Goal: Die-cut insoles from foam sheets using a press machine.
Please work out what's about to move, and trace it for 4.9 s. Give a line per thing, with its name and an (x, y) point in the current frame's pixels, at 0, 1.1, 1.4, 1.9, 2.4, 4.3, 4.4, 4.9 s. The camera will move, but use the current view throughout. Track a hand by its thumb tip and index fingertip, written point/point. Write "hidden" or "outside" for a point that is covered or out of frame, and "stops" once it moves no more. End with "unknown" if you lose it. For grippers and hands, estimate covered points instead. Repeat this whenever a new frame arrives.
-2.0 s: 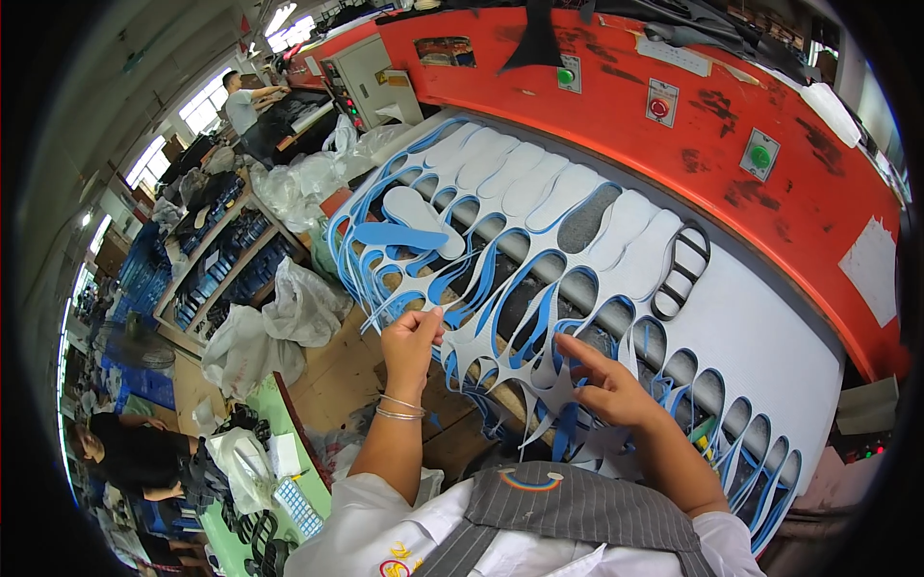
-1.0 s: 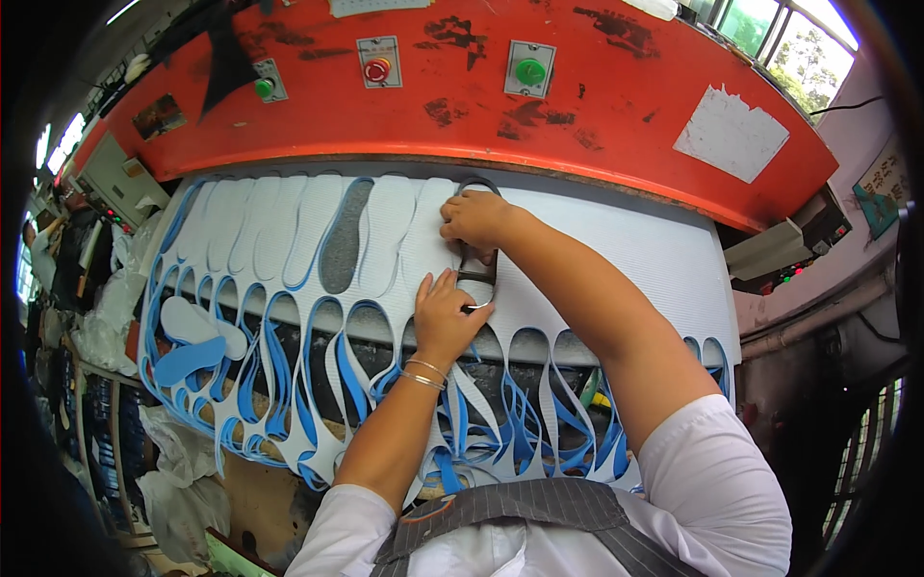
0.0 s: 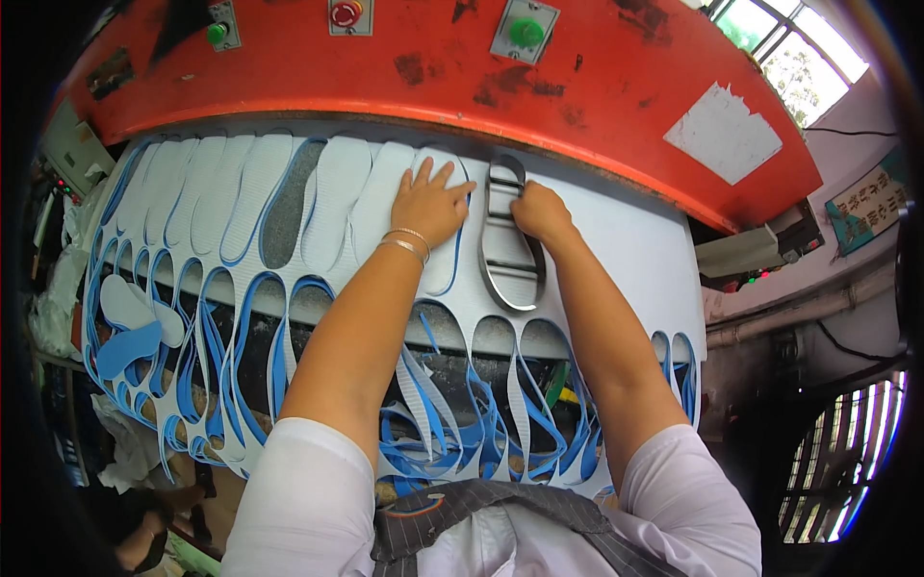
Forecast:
metal insole cutting die: (511, 235) (505, 253) (505, 253) (505, 253) (505, 253) (660, 184) (660, 179) (574, 245)
white and blue foam sheet: (390, 281) (390, 281) (390, 281) (378, 373) (396, 353) (300, 337) stops
left hand: (459, 199)/(466, 177) (230, 137)/(213, 122) (109, 115)/(91, 134) (459, 454)/(426, 441) (459, 449)/(423, 453) (557, 317)/(536, 294) (534, 286)/(519, 267) (494, 215)/(498, 189)
right hand: (507, 196)/(527, 187) (512, 264)/(552, 190) (519, 121)/(554, 110) (759, 29)/outside (646, 260)/(666, 209) (665, 165)/(665, 150) (655, 163)/(647, 148) (555, 332)/(568, 267)

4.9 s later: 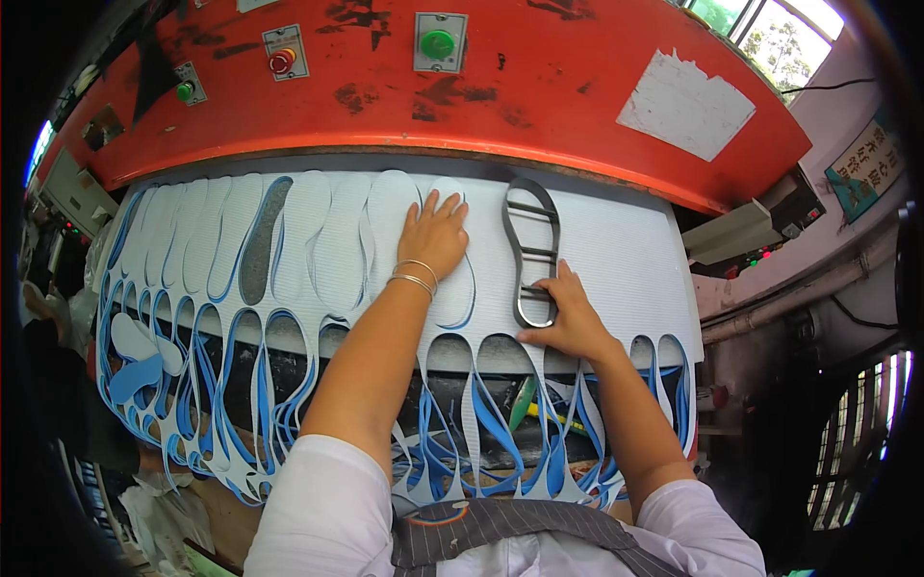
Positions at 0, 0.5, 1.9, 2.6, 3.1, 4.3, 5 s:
metal insole cutting die: (533, 254) (502, 253) hidden (503, 278) (478, 248) (537, 255) (544, 272)
white and blue foam sheet: (397, 310) (397, 310) (368, 421) (400, 363) (411, 306) (411, 306) (351, 315)
left hand: (456, 232)/(461, 206) (461, 236)/(467, 212) (441, 483)/(448, 468) (497, 434)/(463, 429) (486, 320)/(465, 310) (499, 285)/(505, 258) (444, 234)/(443, 206)
right hand: (521, 343)/(533, 277) (495, 345)/(509, 289) (490, 486)/(521, 461) (521, 468)/(539, 453) (478, 263)/(455, 251) (549, 243)/(561, 219) (555, 336)/(572, 265)

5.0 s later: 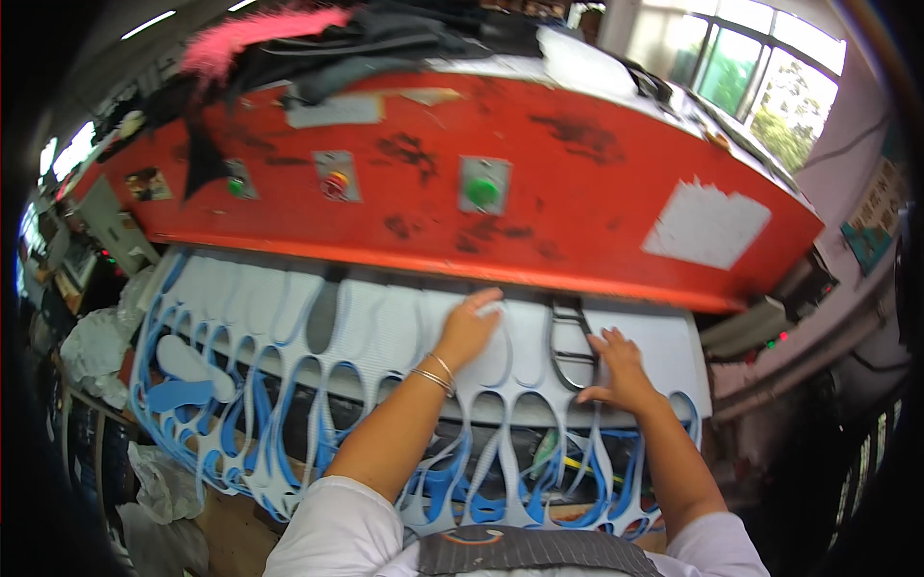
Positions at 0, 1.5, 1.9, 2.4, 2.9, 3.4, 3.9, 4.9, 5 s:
metal insole cutting die: (572, 343) (545, 278) (545, 278) (552, 287) (557, 312) (608, 249) (599, 323) (622, 301) (622, 301)
white and blue foam sheet: (411, 368) (475, 375) (520, 334) (523, 354) stops
left hand: (492, 310)/(492, 287) (517, 454)/(498, 456) (557, 350)/(544, 345) (563, 334)/(557, 338) (571, 359)/(566, 355) (569, 358)/(555, 341) (565, 306)/(566, 289) (266, 220)/(241, 214) (258, 213)/(227, 209)
right hand: (579, 396)/(595, 337) (514, 490)/(537, 461) (574, 350)/(575, 332) (571, 342)/(573, 341) (554, 317)/(530, 296) (626, 252)/(626, 248) (602, 345)/(614, 311) (503, 287)/(519, 241) (487, 268)/(506, 223)

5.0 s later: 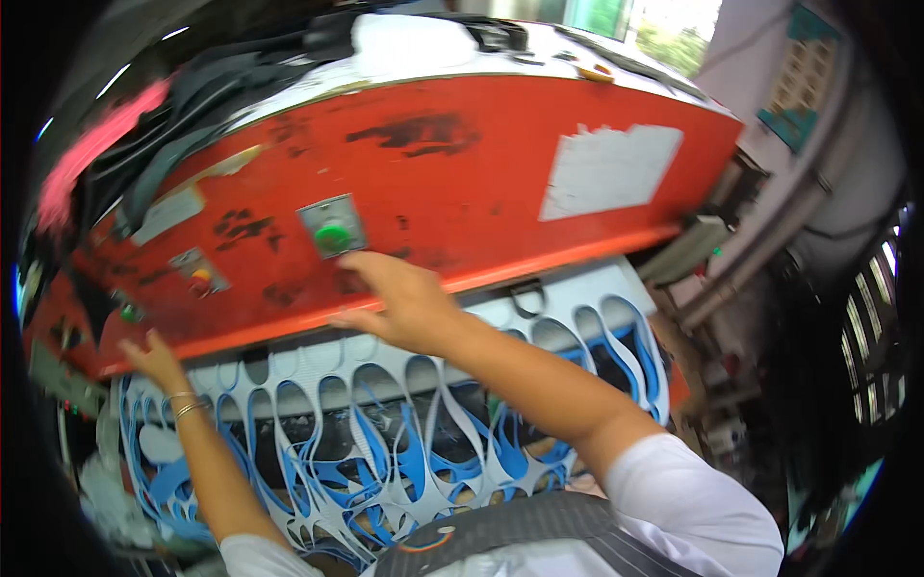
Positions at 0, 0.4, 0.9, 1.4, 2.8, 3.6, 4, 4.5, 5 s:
metal insole cutting die: (527, 299) hidden hidden hidden (530, 313) (588, 271) (569, 309) (570, 305) (589, 308)
white and blue foam sheet: (383, 411) (383, 411) (571, 349) (652, 324) (447, 406) (447, 406) (447, 406) (456, 397) (424, 433)
left hand: (146, 328)/(121, 336) (190, 365)/(184, 343) (515, 398)/(510, 389) (518, 364)/(489, 368) (542, 381)/(535, 377) (543, 338)/(526, 328) (530, 355)/(526, 332) (544, 349)/(540, 320) (160, 344)/(141, 339)
right hand: (341, 324)/(348, 258) (362, 354)/(368, 339) (571, 402)/(572, 393) (617, 413)/(618, 407) (512, 328)/(491, 318) (573, 247)/(573, 246) (578, 337)/(571, 294) (592, 366)/(582, 314) (455, 365)/(445, 300)

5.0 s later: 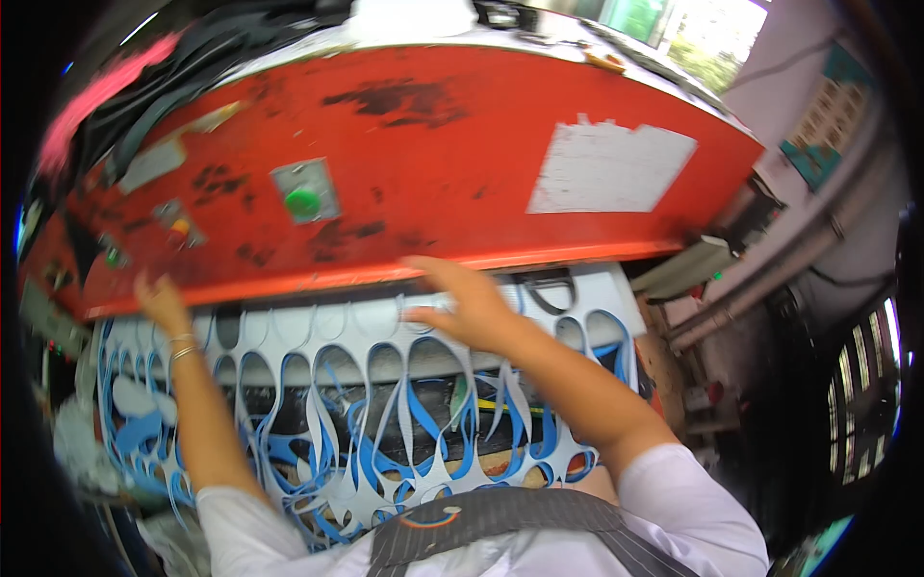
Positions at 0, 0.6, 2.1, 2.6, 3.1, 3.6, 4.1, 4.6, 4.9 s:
metal insole cutting die: (549, 293) hidden (546, 268) (538, 292) (583, 252) (568, 284) (565, 282) hidden hidden
white and blue foam sheet: (368, 382) (370, 386) (432, 357) (432, 357) (432, 357) (432, 357) (397, 359) (314, 366) (314, 366)
left hand: (158, 273)/(142, 267) (342, 410)/(344, 405) (544, 352)/(538, 348) (549, 345)/(543, 337) (543, 306)/(535, 292) (518, 277)/(518, 258) (473, 268)/(472, 251) (133, 261)/(109, 258) (126, 280)/(119, 263)
right hand: (407, 323)/(411, 262) (433, 422)/(452, 401) (555, 349)/(557, 345) (515, 288)/(484, 276) (594, 232)/(595, 228) (577, 366)/(579, 309) (578, 327)/(599, 259) (303, 248)/(320, 217) (271, 257)/(281, 238)

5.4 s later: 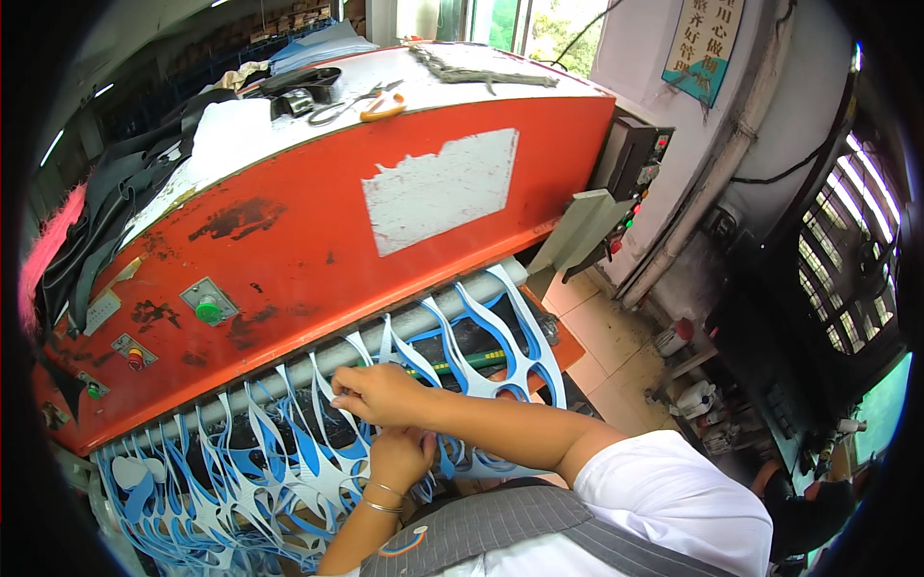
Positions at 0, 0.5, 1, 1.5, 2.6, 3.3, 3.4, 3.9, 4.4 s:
metal insole cutting die: hidden (467, 248) (473, 273) (479, 280) (488, 291) stops
white and blue foam sheet: (325, 426) (332, 387) (349, 427) stops
green and yellow long-handled tool: (462, 364) (462, 364) (462, 364) (462, 364) (462, 364) (462, 364) (462, 364) (421, 453) (632, 428)
left hand: (433, 433)/(428, 422) (420, 426)/(409, 435) (486, 330)/(484, 322) (497, 345)/(494, 340) (524, 346)/(520, 337) (544, 446)/(524, 461) (536, 436)/(517, 451) (514, 437)/(492, 450) (507, 467)/(499, 439)
right hand: (335, 405)/(341, 391) (463, 280)/(460, 279) (492, 332)/(490, 325) (507, 347)/(510, 339) (534, 341)/(532, 335) (589, 389)/(586, 382) (587, 382)/(581, 376) (551, 456)/(545, 436) (659, 449)/(664, 443)

